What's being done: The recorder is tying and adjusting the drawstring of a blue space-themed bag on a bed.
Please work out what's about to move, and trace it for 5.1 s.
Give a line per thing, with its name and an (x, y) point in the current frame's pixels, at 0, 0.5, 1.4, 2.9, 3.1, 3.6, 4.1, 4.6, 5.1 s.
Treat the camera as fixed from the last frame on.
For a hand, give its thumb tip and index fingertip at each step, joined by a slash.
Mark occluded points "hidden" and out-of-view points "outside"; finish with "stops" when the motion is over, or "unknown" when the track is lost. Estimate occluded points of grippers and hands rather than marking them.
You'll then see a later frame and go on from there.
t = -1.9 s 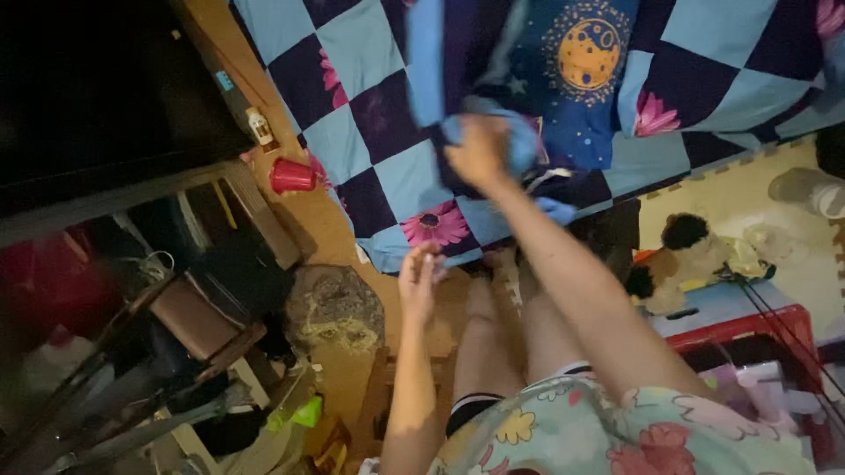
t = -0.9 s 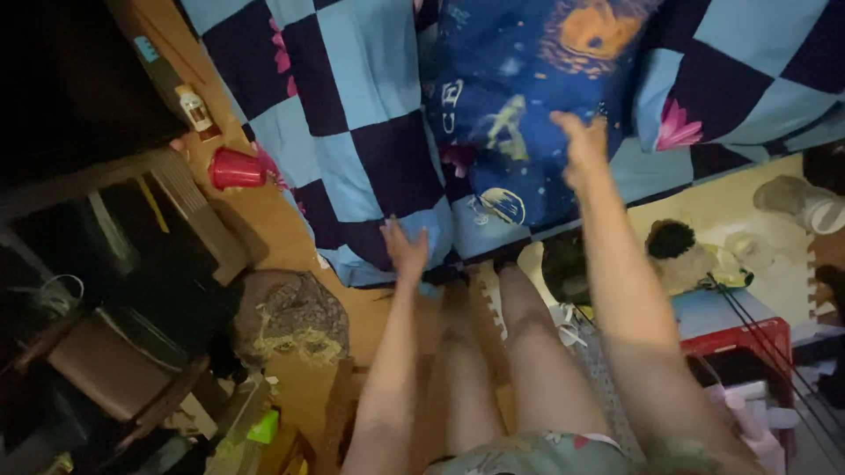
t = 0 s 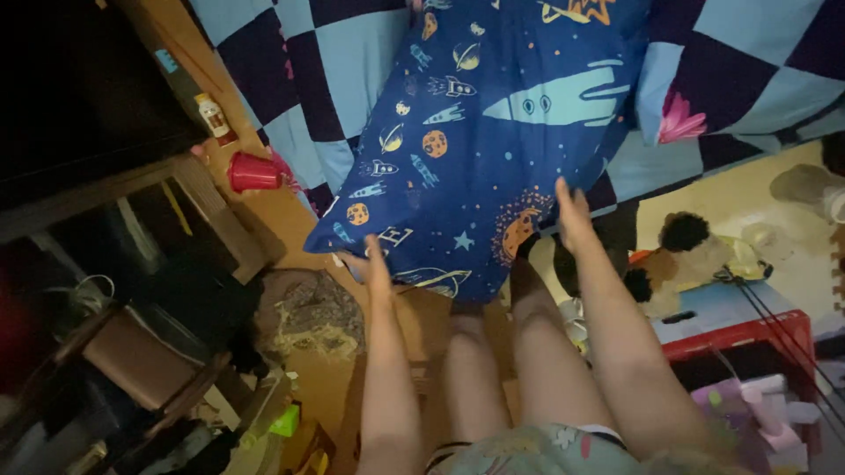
blue space-print pillow: (482, 132) (483, 177) (486, 211) outside outside outside outside outside outside
left hand: (370, 233)/(332, 242) (297, 233)/(271, 223) (487, 274)/(443, 235) (634, 302)/(610, 272) (663, 335)/(625, 285) (690, 430)/(659, 360) outside/(831, 399) outside outside
right hand: (558, 180)/(567, 180) (532, 249)/(550, 236) (554, 290)/(568, 265) outside outside outside outside outside unknown

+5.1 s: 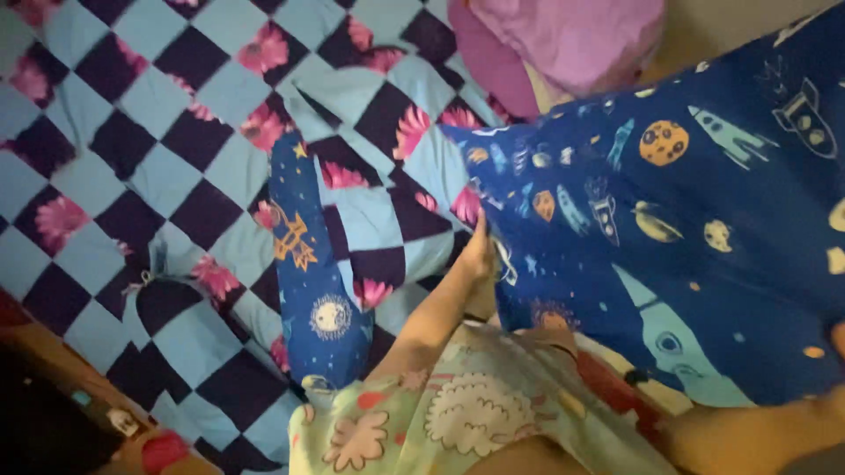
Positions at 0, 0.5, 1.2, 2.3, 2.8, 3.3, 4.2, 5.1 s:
blue space-print pillow: (673, 224) (596, 100) outside (269, 164) stops
blue space-print drawstring bolster bag: (310, 264) (310, 264) (310, 264) (310, 264) (310, 264) (310, 264) (287, 238) (271, 254)
left hand: (487, 200)/(516, 203) (415, 201)/(441, 196) outside (432, 205)/(426, 212) (379, 330)/(380, 326) (341, 389)/(343, 380) (329, 341)/(335, 349) (286, 329)/(287, 328)

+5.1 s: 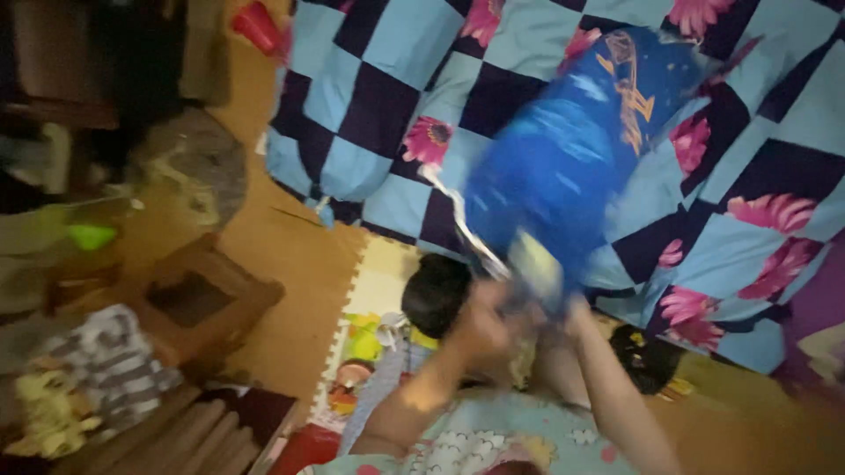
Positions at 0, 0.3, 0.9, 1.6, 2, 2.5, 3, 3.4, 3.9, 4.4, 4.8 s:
blue space-print drawstring bolster bag: (574, 165) (494, 269) (575, 212) (676, 249) (680, 266) (658, 281) (634, 282) (624, 267) (655, 262) (621, 259) (652, 240)
left hand: (523, 298)/(515, 287) (435, 459)/(431, 435) (475, 335)/(472, 325) (632, 345)/(625, 289) (669, 397)/(659, 331) (621, 370)/(614, 324) (623, 390)/(616, 324) (598, 336)/(593, 292) (646, 365)/(622, 302) (560, 320)/(514, 284) (584, 315)/(579, 289)
right hand: (548, 266)/(537, 267) (569, 248)/(547, 245) (689, 229)/(666, 207) (759, 336)/(740, 293) (745, 339)/(801, 313) (775, 405)/(810, 345) (685, 344)/(721, 305) (654, 348)/(720, 305) (659, 320)/(730, 299) (728, 314)/(691, 292) outside/(835, 359)

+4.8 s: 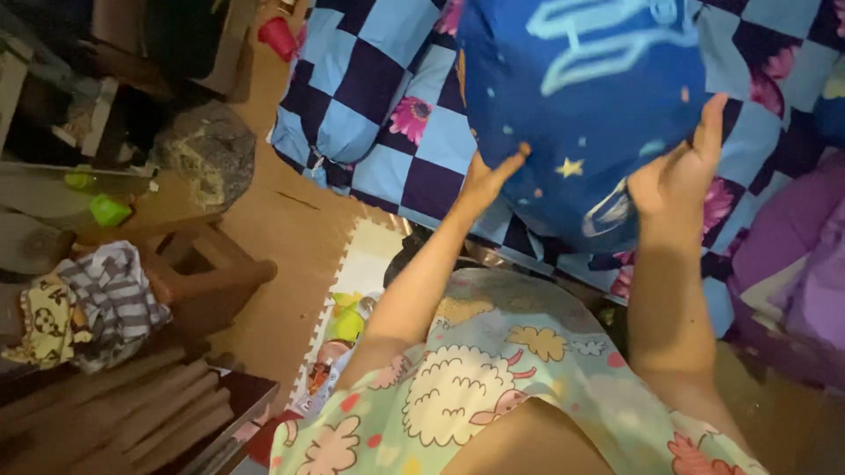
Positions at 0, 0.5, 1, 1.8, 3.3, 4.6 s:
blue space-print drawstring bolster bag: (581, 106) (551, 138) (537, 132) (542, 123) (586, 140) (541, 156)
left hand: (525, 160)/(522, 144) (509, 113)/(536, 109) (473, 120)/(482, 116) (476, 156)/(490, 150) (508, 180)/(501, 138) (505, 173)/(482, 118)
right hand: (713, 99)/(675, 67) (595, 221)/(621, 182) (628, 68)/(598, 64) (564, 164)/(604, 127) (680, 156)/(670, 108) (623, 115)/(665, 73)

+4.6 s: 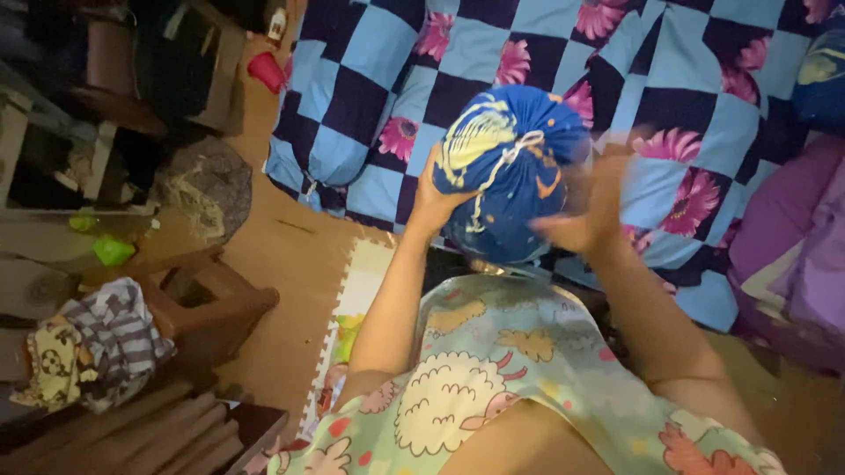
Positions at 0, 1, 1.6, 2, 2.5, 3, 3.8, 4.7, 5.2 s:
blue space-print drawstring bolster bag: (512, 172) (501, 205) (513, 223) (512, 227) (513, 227) (519, 224) (517, 226) (521, 225) (525, 221)
left hand: (479, 190)/(453, 140) (459, 229)/(452, 168) (513, 216)/(515, 198) (502, 199)/(508, 199) (507, 213)/(506, 204) (510, 202)/(508, 190) (515, 194)/(512, 178) (520, 194)/(519, 178) (520, 188)/(520, 175)
right hand: (581, 128)/(615, 87) (525, 187)/(523, 180) (533, 190)/(533, 184) (579, 152)/(575, 152) (562, 165)/(566, 156) (672, 154)/(689, 137) (534, 192)/(534, 181) (544, 183)/(549, 175) (591, 155)/(579, 149)

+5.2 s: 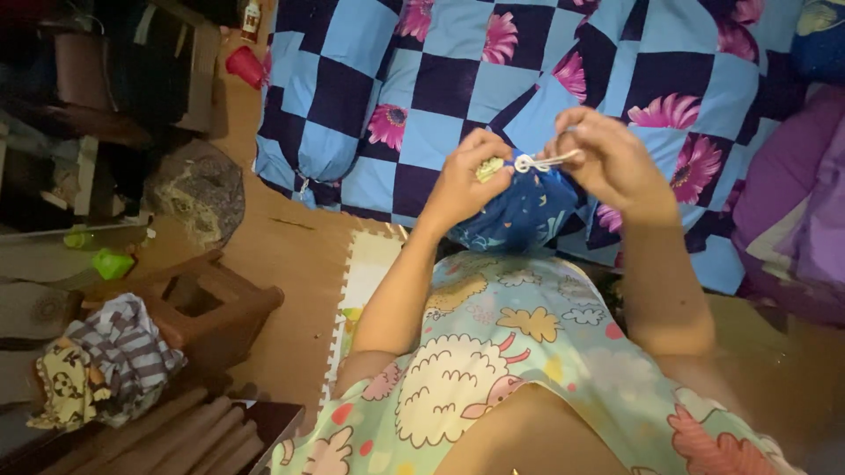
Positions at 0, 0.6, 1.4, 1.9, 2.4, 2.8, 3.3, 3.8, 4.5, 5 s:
blue space-print drawstring bolster bag: (515, 205) (512, 208) (512, 205) (505, 209) (498, 207) (500, 197) (513, 193) (510, 182) (506, 171) (511, 174)
left hand: (508, 170)/(507, 156) (512, 176)/(509, 163) (490, 170)/(496, 170) (497, 176)/(500, 171) (505, 184)/(491, 182) (494, 183)/(471, 181) (512, 186)/(485, 185) (465, 163)/(432, 159) (429, 156)/(436, 127) (434, 161)/(445, 146)
right hand: (579, 130)/(566, 124) (526, 189)/(526, 160) (751, 63)/(755, 36) (509, 191)/(515, 167) (500, 210)/(498, 176) (548, 186)/(551, 188) (536, 169)/(532, 155) (591, 130)/(599, 120) (582, 169)/(574, 140) (514, 175)/(532, 144)

